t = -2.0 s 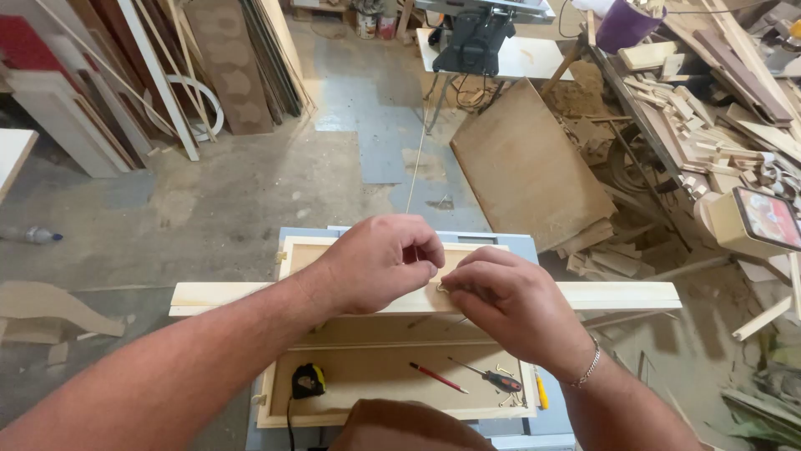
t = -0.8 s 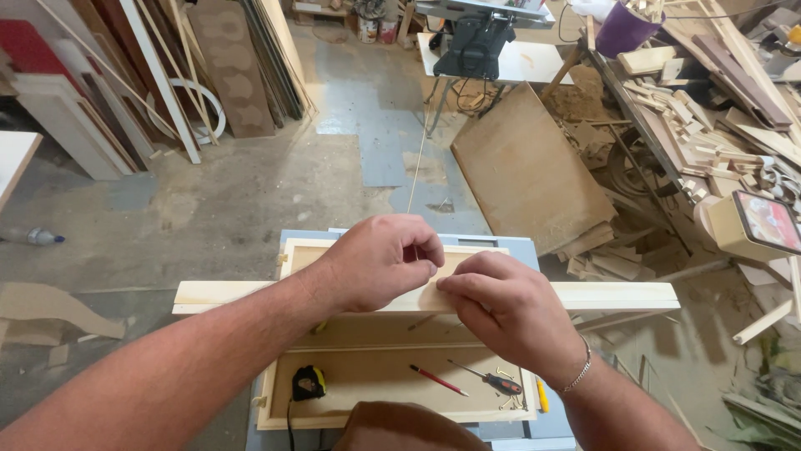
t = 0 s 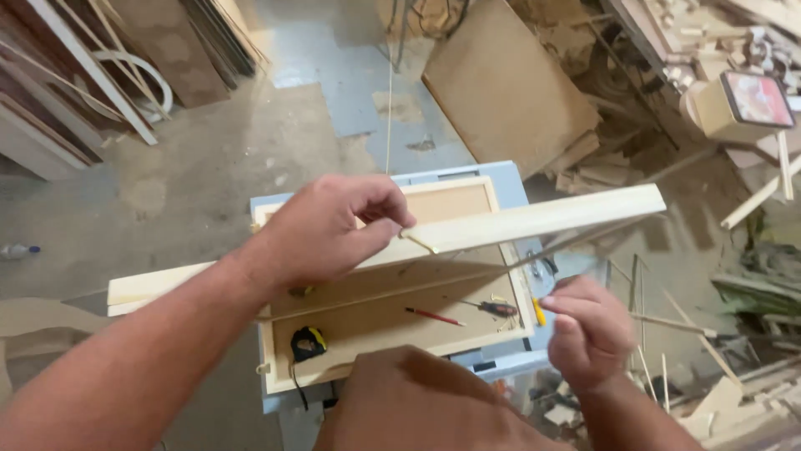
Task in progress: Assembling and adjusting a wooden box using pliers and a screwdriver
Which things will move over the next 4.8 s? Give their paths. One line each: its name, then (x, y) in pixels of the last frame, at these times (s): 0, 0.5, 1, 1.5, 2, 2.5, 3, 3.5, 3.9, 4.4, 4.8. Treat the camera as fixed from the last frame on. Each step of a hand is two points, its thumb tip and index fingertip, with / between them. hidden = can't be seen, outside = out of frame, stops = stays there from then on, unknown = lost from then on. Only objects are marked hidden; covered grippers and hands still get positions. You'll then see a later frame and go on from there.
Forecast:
red pencil: (434, 317) (422, 314) (407, 333) (482, 201) (457, 195) (487, 231) (417, 332) stops
wooden box lid with plywood panel: (394, 238) (408, 221) (392, 228) (383, 234) (378, 238) (379, 236) (388, 227) (397, 211) (399, 234) (396, 233) (393, 237)
small brass hook latch: (418, 242) (419, 228) (417, 231) (419, 236) (415, 237) (412, 240) (416, 231) (411, 212) (408, 240) (410, 258) (408, 277)
left hand: (392, 222)/(405, 229) (396, 209)/(405, 219) (392, 211)/(403, 217) (389, 218)/(402, 222) (383, 221)/(399, 224) (386, 218)/(400, 221) (386, 211)/(402, 218) (388, 200)/(400, 202) (396, 225)/(410, 226) (398, 224)/(403, 219) (385, 214)/(387, 212)
right hand: (562, 315)/(545, 304) (445, 330)/(426, 308) (441, 352)/(419, 340) (461, 199)/(448, 213) (437, 190)/(430, 210) (464, 212)/(457, 233) (428, 339)/(415, 328) (421, 317)/(423, 308) (422, 251)/(422, 237) (427, 259)/(420, 259) (421, 281)/(419, 280)

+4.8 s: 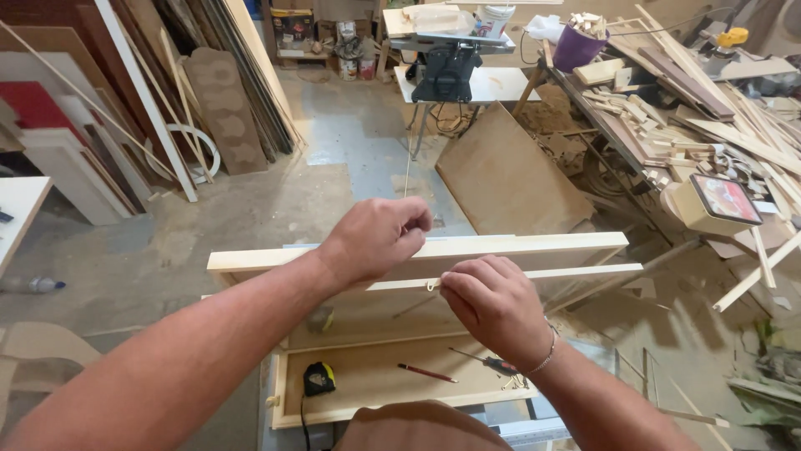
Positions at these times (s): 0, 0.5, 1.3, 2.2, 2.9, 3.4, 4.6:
left hand: (419, 233)/(420, 233) (418, 231)/(417, 233) (402, 217)/(403, 222) (402, 219)/(411, 218) (391, 207)/(404, 204) (381, 213)/(399, 207) (393, 218)/(413, 196)
right hand: (444, 285)/(442, 284) (439, 279)/(433, 260) (445, 252)/(423, 253) (429, 256)/(429, 243) (441, 266)/(429, 263) (444, 261)/(428, 262) (410, 216)/(417, 225)

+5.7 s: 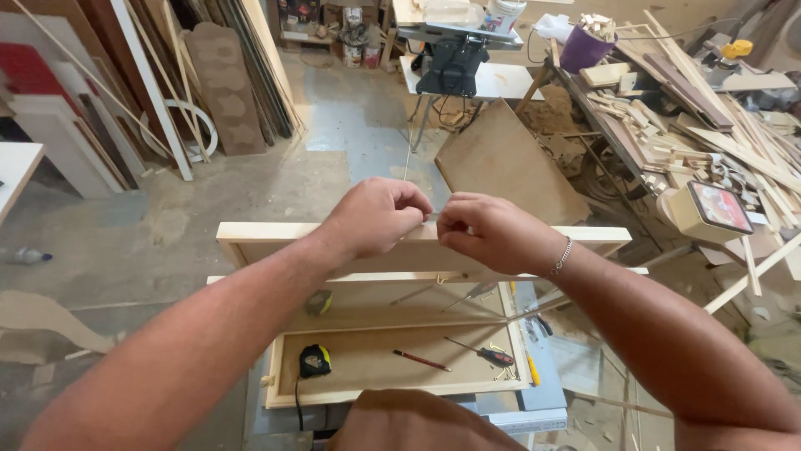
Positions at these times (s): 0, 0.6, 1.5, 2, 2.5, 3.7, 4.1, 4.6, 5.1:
yellow screwdriver: (532, 365) (532, 365) (532, 365) (532, 365) (532, 365) (686, 189) (514, 162) (505, 152) (499, 150)
wooden box lid with plywood panel: (423, 246) (418, 247) (426, 257) (434, 245) (449, 251) (432, 249) (427, 254) stops
left hand: (415, 215)/(433, 217) (415, 216)/(431, 221) (432, 232)/(442, 234) (429, 219)/(436, 219) (427, 225)/(426, 238) (422, 222)/(429, 235) (438, 228)/(430, 241) stops
right hand: (442, 238)/(450, 235) (444, 237)/(451, 234) (442, 223)/(446, 223) (610, 277)/(592, 274) (542, 381)/(552, 373) (686, 169)/(674, 163) (553, 155)/(543, 153) (542, 146)/(535, 145) (538, 145)/(532, 145)

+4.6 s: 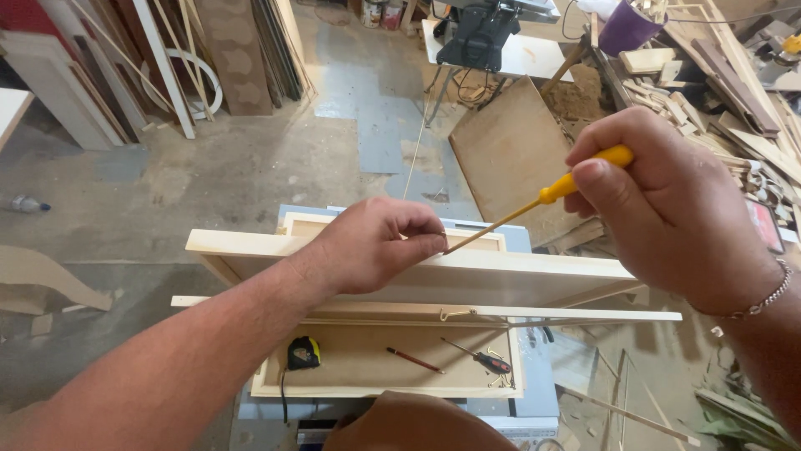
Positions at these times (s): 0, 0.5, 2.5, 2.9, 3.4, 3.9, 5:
yellow screwdriver: (551, 193) (546, 194) hidden (572, 379) (542, 392) (530, 398) (530, 398)
wooden box lid with plywood panel: (428, 274) (426, 275) (439, 274) (454, 278) (452, 280) (433, 278) (415, 275)
left hand: (444, 243)/(435, 255) (442, 243)/(434, 257) (436, 251)/(441, 262) (434, 256)/(444, 266) (438, 257)/(440, 263) (425, 248)/(431, 261) (416, 249)/(432, 254)

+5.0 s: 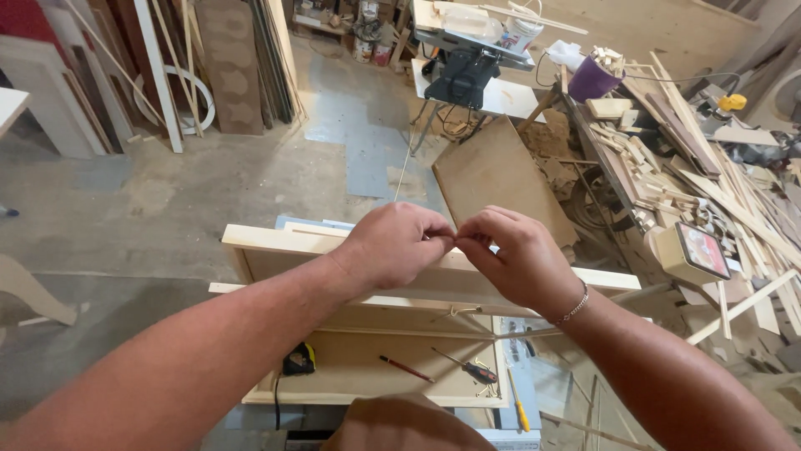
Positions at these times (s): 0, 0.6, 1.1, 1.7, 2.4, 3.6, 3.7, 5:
wooden frame lid with clear pane: (413, 317) (424, 316) (433, 314) stops
small brass hook latch: (462, 311) (462, 311) (461, 300) (460, 287) hidden (462, 277) stops
left hand: (446, 241)/(456, 249) (432, 302)/(441, 264) (440, 284)/(426, 266) (452, 293)/(426, 269) (450, 289)/(430, 269) (452, 281)/(434, 266) (453, 279)/(438, 264) (448, 283)/(451, 263)
right hand: (464, 239)/(464, 237) (472, 257)/(474, 258) (462, 262)/(469, 260) (459, 268)/(465, 266) (453, 268)/(471, 269) (477, 282)/(483, 283) stops

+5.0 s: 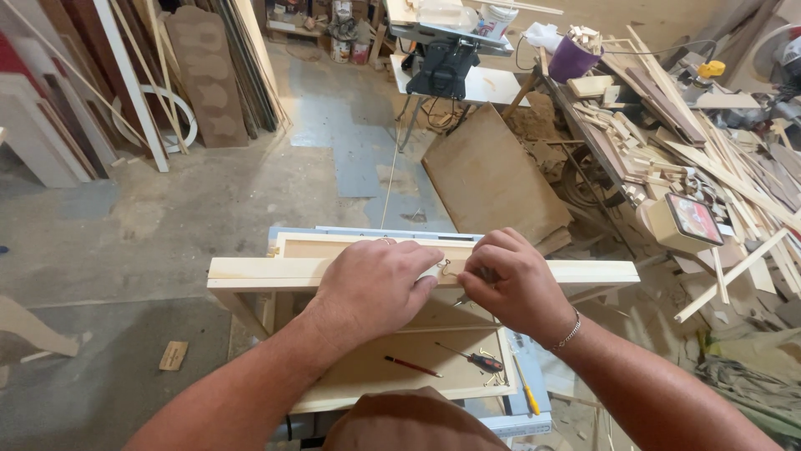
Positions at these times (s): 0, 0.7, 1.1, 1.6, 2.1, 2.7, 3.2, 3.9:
wooden box lid with plywood panel: (436, 267) (434, 267) (436, 265) (448, 256) stops
wooden frame lid with clear pane: (432, 309) (431, 309) (434, 308) (431, 301) (436, 299) (436, 300) (434, 298) (443, 287)
left hand: (433, 279)/(435, 259) (433, 278)/(434, 257) (432, 278)/(435, 255) (439, 247)/(444, 255) stops
right hand: (462, 273)/(465, 274) (461, 272)/(466, 273) (461, 276)/(465, 276) (462, 275)/(461, 278) (471, 270)/(458, 277) (474, 269)/(462, 276) (467, 271)/(459, 268) (465, 265)/(455, 260)

